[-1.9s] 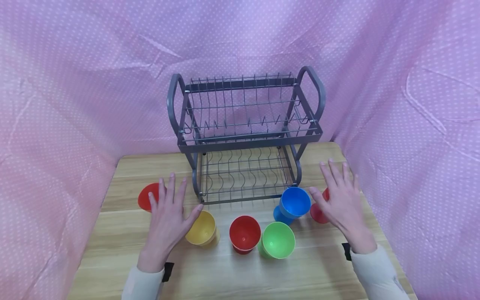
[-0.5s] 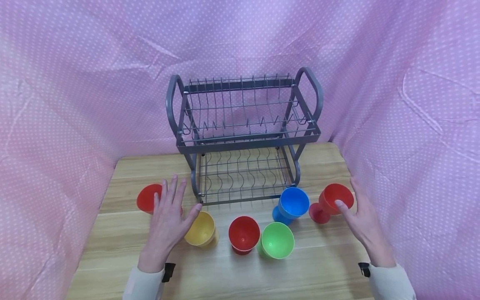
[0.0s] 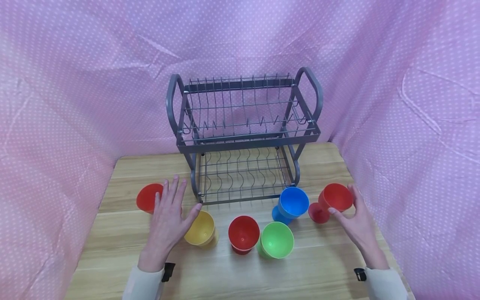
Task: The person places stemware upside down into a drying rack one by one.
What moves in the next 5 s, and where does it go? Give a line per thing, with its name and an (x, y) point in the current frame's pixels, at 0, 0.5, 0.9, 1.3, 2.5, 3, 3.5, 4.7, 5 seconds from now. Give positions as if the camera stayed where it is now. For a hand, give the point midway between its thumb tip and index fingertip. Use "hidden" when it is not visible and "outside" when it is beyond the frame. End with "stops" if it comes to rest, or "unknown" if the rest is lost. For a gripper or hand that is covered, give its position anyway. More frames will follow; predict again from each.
red plastic wine glass: (332, 201) (332, 201) (331, 201) (335, 197) (314, 186) (291, 186) (271, 190) (254, 195) (251, 196)
left hand: (190, 195) (190, 197) (191, 197) (194, 194) (199, 190) (202, 189) (210, 189) (231, 194) (235, 196)
right hand: (344, 197) (338, 201) (337, 202) (340, 198) (319, 185) (298, 185) (274, 191) (248, 200) (244, 202)

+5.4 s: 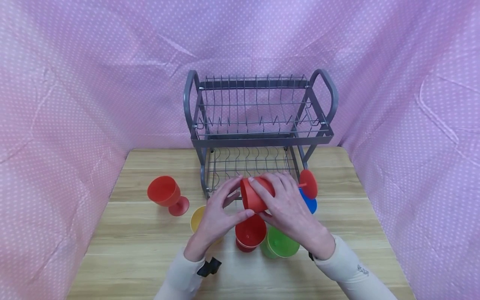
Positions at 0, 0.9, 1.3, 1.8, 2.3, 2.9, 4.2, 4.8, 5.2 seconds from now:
red plastic wine glass: (264, 193) (262, 188) (260, 184) (260, 180) (264, 180) (269, 179) (288, 171) (300, 161) (317, 144)
left hand: (246, 194) (239, 191) (234, 188) (234, 184) (239, 186) (245, 189) (199, 157) (202, 151) (202, 151)
right hand: (253, 200) (273, 198) (279, 203) (278, 193) (277, 183) (277, 180) (297, 168) (308, 159) (325, 141)

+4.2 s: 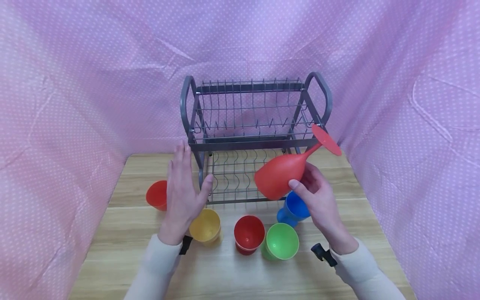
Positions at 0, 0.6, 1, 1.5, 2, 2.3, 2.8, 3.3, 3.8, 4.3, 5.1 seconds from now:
red plastic wine glass: (285, 172) (297, 162) (312, 145) (324, 116) (315, 94) (312, 88) (304, 84) (298, 91) (294, 95) stops
right hand: (294, 169) (304, 160) (320, 142) (334, 110) (323, 87) (318, 80) (309, 76) (302, 83) (298, 87) (297, 90) (306, 91)

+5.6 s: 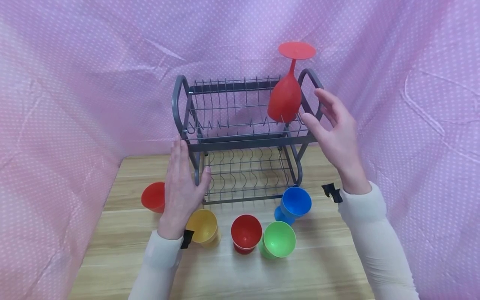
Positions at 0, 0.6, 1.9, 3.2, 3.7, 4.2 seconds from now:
left hand: (193, 155) (192, 159) (190, 177) (200, 194) stops
right hand: (310, 101) (318, 128) (306, 187) (301, 206) (298, 207) (304, 203)

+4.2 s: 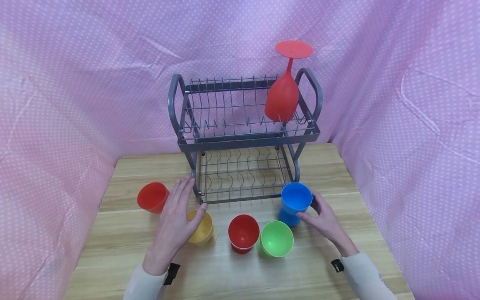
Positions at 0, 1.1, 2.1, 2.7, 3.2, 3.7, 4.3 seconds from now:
blue plastic wine glass: (295, 202) (293, 188) (263, 183) (253, 187) stops
left hand: (197, 194) (205, 193) (220, 188) (225, 188) (228, 189) (231, 190) (232, 190)
right hand: (301, 202) (298, 189) (265, 186) (252, 192) (244, 196) (240, 200) (240, 200)

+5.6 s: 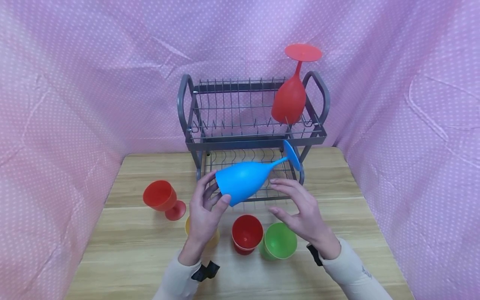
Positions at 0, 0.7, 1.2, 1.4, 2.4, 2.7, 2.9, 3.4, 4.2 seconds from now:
blue plastic wine glass: (248, 178) (251, 175) (251, 173) (252, 173) (256, 167) (262, 162) (264, 160) (266, 153) (274, 124)
left hand: (218, 185) (221, 183) (223, 182) (223, 182) (214, 179) (205, 174) (200, 169) (199, 160) unknown
right hand: (270, 199) (273, 175) (269, 170) (267, 170) (270, 163) (276, 160) (277, 158) (280, 149) (288, 117)

